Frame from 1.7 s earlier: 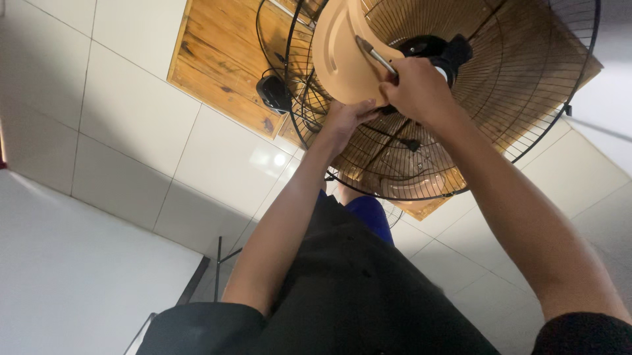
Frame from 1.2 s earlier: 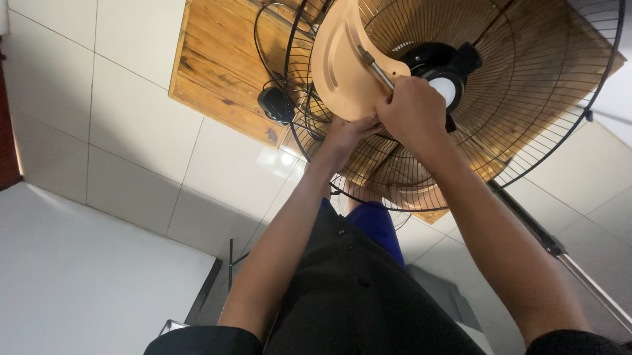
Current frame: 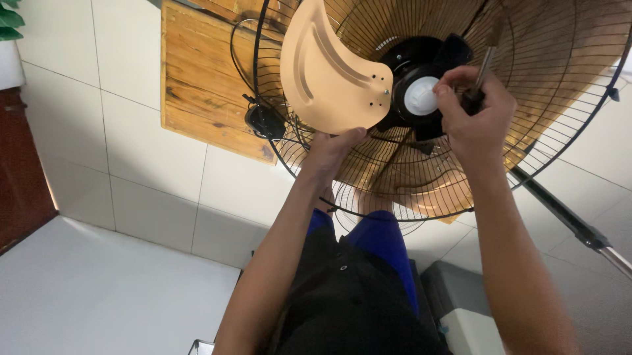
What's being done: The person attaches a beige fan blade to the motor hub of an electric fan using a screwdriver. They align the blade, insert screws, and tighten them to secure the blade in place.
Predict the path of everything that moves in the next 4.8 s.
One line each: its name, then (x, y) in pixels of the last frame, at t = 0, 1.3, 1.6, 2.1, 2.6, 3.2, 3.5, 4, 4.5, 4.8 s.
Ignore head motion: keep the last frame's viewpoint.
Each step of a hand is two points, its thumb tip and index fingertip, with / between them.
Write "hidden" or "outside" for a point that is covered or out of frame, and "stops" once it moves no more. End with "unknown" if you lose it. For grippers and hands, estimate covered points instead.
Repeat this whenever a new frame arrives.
black-handled screwdriver: (480, 81) (479, 86) (486, 88) (484, 83) (485, 83) (481, 79) (457, 108) (413, 104) (365, 86) (361, 93)
beige fan blade: (329, 77) (330, 67) (335, 63) (335, 59) (336, 56) (336, 49) (348, 54) (340, 57) (332, 58) (333, 60)
left hand: (360, 129)/(360, 114) (369, 105)/(371, 97) (370, 106)/(371, 101) (379, 113)/(379, 99) (378, 110)/(378, 103) (373, 106)/(371, 102) (346, 105)/(343, 94) (344, 116)/(343, 104) (361, 113)/(363, 109) (362, 115)/(364, 109)
right hand: (441, 89)/(447, 82) (440, 77)/(444, 74) (443, 82)/(447, 80) (444, 79)/(446, 72) (444, 77)/(448, 71) (445, 74)/(442, 72) (425, 107)/(425, 107) (388, 111)/(392, 108) (362, 103)/(366, 95) (366, 103)/(371, 91)

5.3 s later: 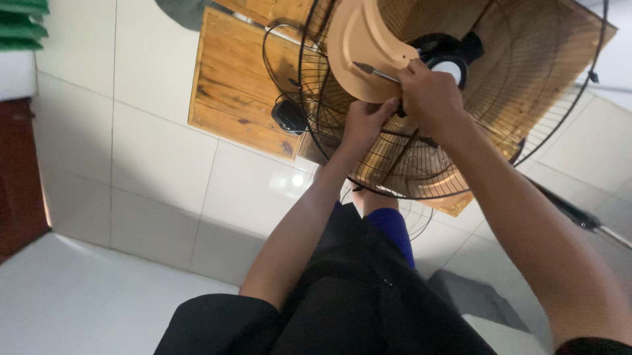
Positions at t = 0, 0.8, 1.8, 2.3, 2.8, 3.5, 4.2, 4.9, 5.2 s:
black-handled screwdriver: (393, 80) (389, 66) (422, 106) (460, 144) (463, 147) (462, 138) (455, 135) hidden hidden
beige fan blade: (363, 54) (366, 70) (374, 117) (394, 110) (387, 102) (387, 103) (388, 101) (382, 94) (378, 97)
left hand: (393, 102)/(394, 107) (387, 118)/(387, 119) (355, 150)/(358, 144) (405, 155)/(417, 124) (396, 151)/(415, 119) (395, 150)/(414, 119) (393, 146)/(415, 118) (393, 148)/(413, 116) (394, 150)/(405, 115)
right hand: (408, 95)/(408, 82) (395, 87)/(400, 81) (421, 126)/(426, 117) (461, 160)/(470, 142) (471, 163)/(467, 150) (467, 154)/(466, 138) (474, 146)/(467, 140) (446, 130)/(442, 121) (425, 119)/(435, 108)

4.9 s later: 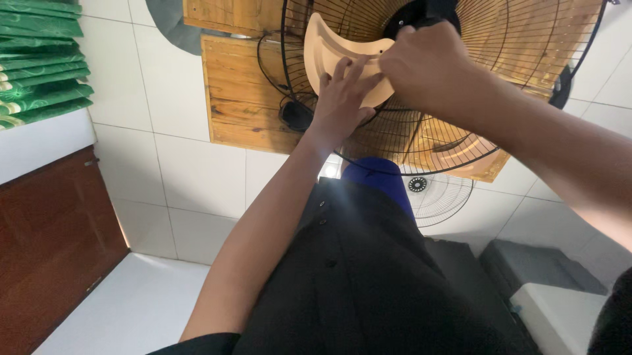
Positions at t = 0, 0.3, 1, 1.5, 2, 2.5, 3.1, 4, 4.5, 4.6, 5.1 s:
black-handled screwdriver: hidden hidden hidden (487, 71) (504, 72) (502, 73) (505, 73) (503, 62) (524, 59) (524, 56) (539, 42)
beige fan blade: (344, 61) (341, 66) (422, 122) (465, 104) (520, 52) (518, 49) (520, 46) (525, 41) (526, 48) (530, 46) (530, 45)
black motor hub with white cap: (427, 20) (427, 20) (426, 33) (429, 26) (436, 27) (434, 26) (435, 21) (439, 13) (446, 11) (450, 7) (452, 6)
left hand: (371, 114)/(381, 75) (374, 116)/(374, 76) (426, 98)/(433, 72) (457, 65)/(476, 24) (472, 55)/(497, 9) (476, 52)/(493, 9) (476, 48)/(498, 4) (480, 42)/outside (479, 38)/(504, 1) (482, 36)/outside (481, 36)/outside
right hand: (411, 79)/(405, 70) (388, 73)/(395, 59) (426, 103)/(450, 92) (491, 66)/(496, 62) (507, 82)/(503, 106) (502, 83)/(498, 108) (498, 86)/(496, 98) (524, 72)/(522, 67) (534, 74)/(540, 63) (522, 77)/(539, 66) (532, 56)/(561, 39)

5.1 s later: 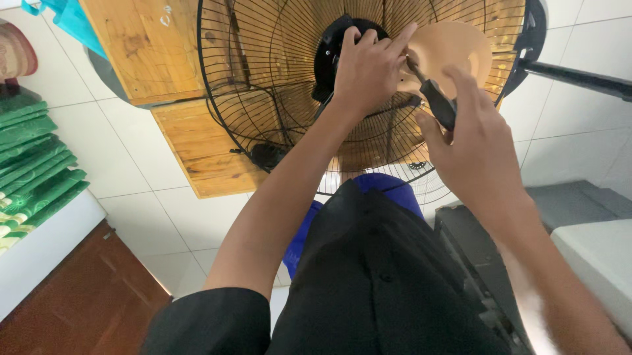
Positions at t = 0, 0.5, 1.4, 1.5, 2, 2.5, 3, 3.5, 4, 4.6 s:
black-handled screwdriver: (428, 88) (428, 90) (435, 85) (443, 87) (444, 89) (457, 98) (488, 136) (502, 169) (483, 201) (537, 215)
beige fan blade: (449, 57) (449, 59) (454, 60) (455, 61) (457, 62) (463, 64) (480, 70) (434, 117) stops
black motor hub with white cap: (353, 53) (352, 54) (355, 54) (357, 53) (359, 54) (364, 57) (380, 61) (345, 87) stops
left hand: (401, 58)/(412, 19) (397, 60)/(409, 23) (400, 60)/(413, 24) (401, 60)/(413, 24) (400, 62)/(413, 24) (401, 62)/(414, 27) (413, 63)/(423, 53) (442, 120)/(447, 120) (442, 181)/(445, 184) (502, 209)/(512, 205)
right hand: (422, 106)/(450, 77) (421, 118)/(437, 97) (435, 108)/(448, 102) (447, 104)/(473, 81) (442, 103)/(455, 105) (463, 113)/(467, 99) (489, 154)/(485, 141) (494, 191)/(484, 183) (465, 211)/(462, 208) (515, 226)/(512, 222)

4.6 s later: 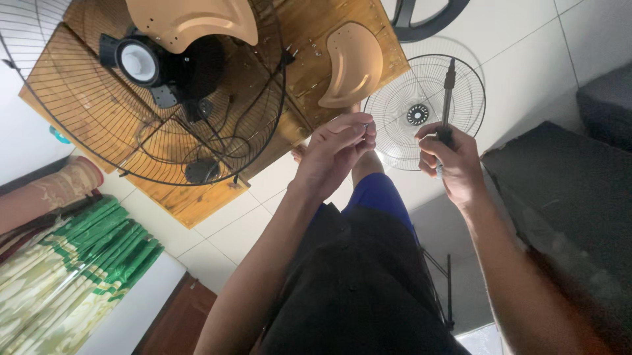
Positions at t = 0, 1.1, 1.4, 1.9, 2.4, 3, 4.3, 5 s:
black-handled screwdriver: (444, 120) (370, 153) (334, 155) (309, 143) (308, 119) outside (311, 90) (338, 93)
beige fan blade: (193, 15) (193, 15) (193, 15) (193, 15) (193, 15) outside (230, 9) (230, 9)
black motor hub with white cap: (138, 62) (138, 62) (138, 62) (138, 62) (155, 67) (156, 58) (173, 72) (173, 72)
small silver screw: (366, 126) (263, 142) (223, 143) hidden hidden hidden hidden hidden
left hand: (357, 133)/(368, 124) (254, 150)/(260, 136) (215, 150)/(220, 139) (196, 107)/(195, 100) (193, 44)/(192, 45) (202, 43)/(202, 43) (233, 81)/(223, 69) (235, 67)/(238, 69)
right hand: (424, 144)/(419, 141) (356, 179)/(349, 176) (322, 182)/(317, 179) (303, 170)/(298, 166) (300, 147)/(295, 140) (255, 3)/outside (301, 101)/(304, 100) (327, 110)/(328, 109)

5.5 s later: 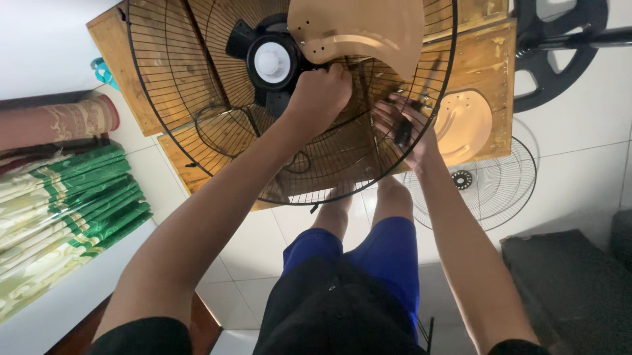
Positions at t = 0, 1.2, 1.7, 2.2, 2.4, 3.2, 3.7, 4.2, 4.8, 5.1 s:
black-handled screwdriver: (407, 122) (379, 104) (448, 190) (328, 270) (344, 244) (311, 64) (305, 68) (307, 56) (309, 102) (314, 102)
left hand: (336, 93)/(336, 86) (342, 75)/(334, 69) (328, 175)/(334, 174) (318, 251)/(325, 257) (325, 243)/(331, 251) (324, 79)/(332, 70) (326, 81)/(334, 67) (329, 81)/(338, 70) (325, 73)/(332, 66) (325, 74)/(332, 70)
right hand: (403, 105)/(392, 94) (374, 88)/(359, 79) (404, 198)/(405, 187) (313, 270)/(309, 262) (332, 253)/(333, 244) (306, 83)/(313, 79) (305, 82)/(311, 78) (306, 74)/(315, 70) (318, 115)/(307, 93) (324, 117)/(314, 95)

